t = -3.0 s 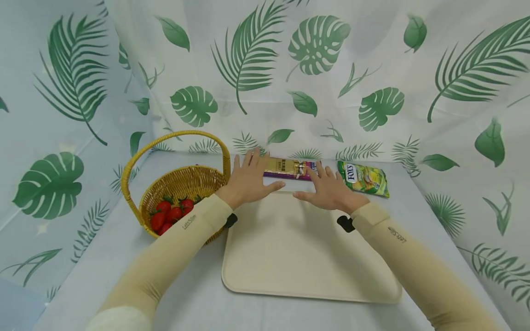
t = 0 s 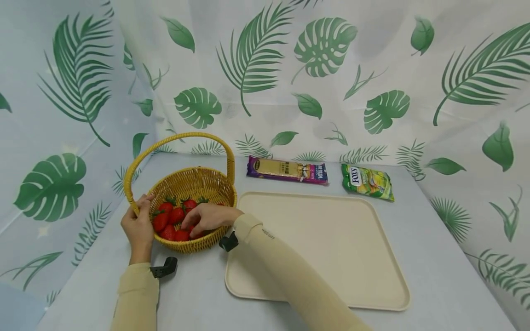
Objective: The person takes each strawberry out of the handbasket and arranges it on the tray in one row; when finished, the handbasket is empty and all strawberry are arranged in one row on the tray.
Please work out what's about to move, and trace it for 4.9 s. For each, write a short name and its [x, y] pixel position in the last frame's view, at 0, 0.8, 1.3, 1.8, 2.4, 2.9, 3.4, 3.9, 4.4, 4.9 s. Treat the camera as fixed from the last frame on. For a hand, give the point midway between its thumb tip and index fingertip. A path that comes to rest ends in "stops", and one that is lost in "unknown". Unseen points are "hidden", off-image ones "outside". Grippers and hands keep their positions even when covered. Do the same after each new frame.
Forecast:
red strawberry: [190, 228] [193, 225] [196, 213] [237, 206] [254, 209] [249, 214] [248, 217] [246, 218] [245, 216] [242, 217]
right hand: [197, 232] [199, 222] [204, 213] [243, 203] [260, 205] [256, 211] [256, 214] [256, 215] [261, 209] [252, 210]

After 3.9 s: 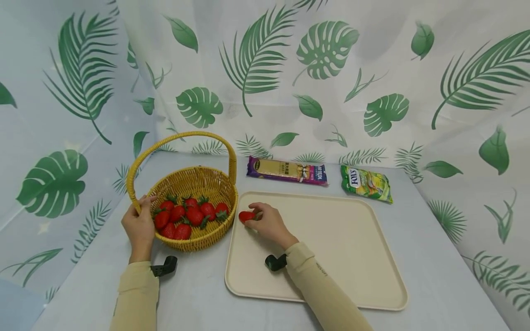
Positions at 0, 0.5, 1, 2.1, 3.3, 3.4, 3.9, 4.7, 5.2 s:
right hand: [257, 214] [261, 208] [252, 210] [234, 191] [204, 206] [205, 205] [206, 210] [207, 217] [207, 206]

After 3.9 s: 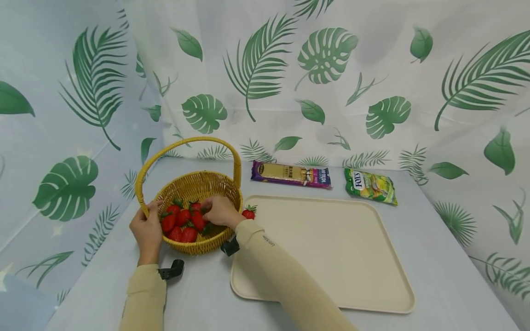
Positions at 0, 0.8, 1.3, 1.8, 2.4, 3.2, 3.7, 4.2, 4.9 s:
red strawberry: hidden [204, 218] [206, 207] [239, 209] [268, 207] [268, 214] [264, 218] stops
right hand: [211, 213] [212, 220] [212, 209] [245, 204] [275, 201] [274, 209] [271, 213] [270, 214] [273, 209]

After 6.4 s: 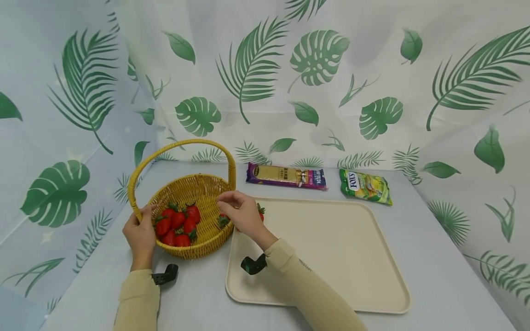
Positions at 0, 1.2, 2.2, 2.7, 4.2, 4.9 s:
red strawberry: [190, 225] [190, 225] [188, 228] [190, 230] [214, 212] [253, 206]
right hand: [228, 201] [199, 223] [201, 239] [204, 232] [220, 208] [263, 198]

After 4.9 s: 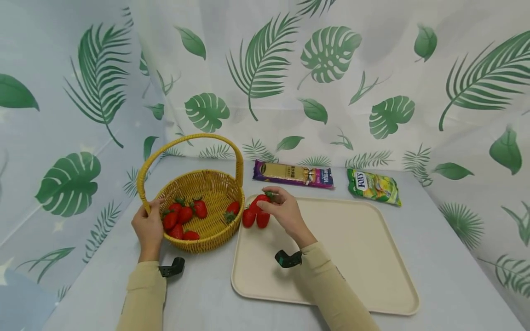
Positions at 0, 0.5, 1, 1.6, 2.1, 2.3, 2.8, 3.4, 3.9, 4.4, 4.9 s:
red strawberry: [259, 203] [286, 196] [292, 205] [286, 212] [283, 214] [282, 215] [281, 216] [278, 217] stops
right hand: [270, 195] [295, 189] [300, 195] [291, 204] [289, 209] [289, 210] [287, 211] [286, 213] [286, 213] [288, 207] [298, 196]

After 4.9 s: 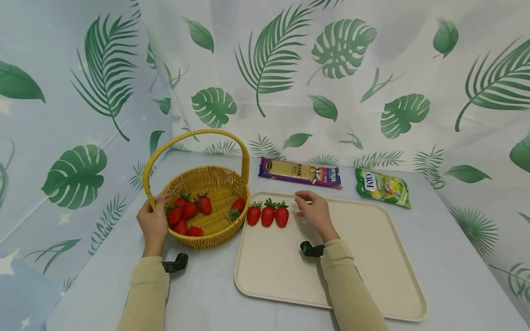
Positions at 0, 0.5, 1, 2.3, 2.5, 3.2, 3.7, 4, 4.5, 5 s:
red strawberry: [195, 232] [195, 232] [195, 232] [195, 232] [195, 232] [195, 233] [197, 232] [197, 223] [221, 212] [257, 211]
right hand: [304, 195] [302, 191] [277, 194] [207, 214] [204, 218] [205, 233] [206, 235] [204, 224] [226, 209] [263, 206]

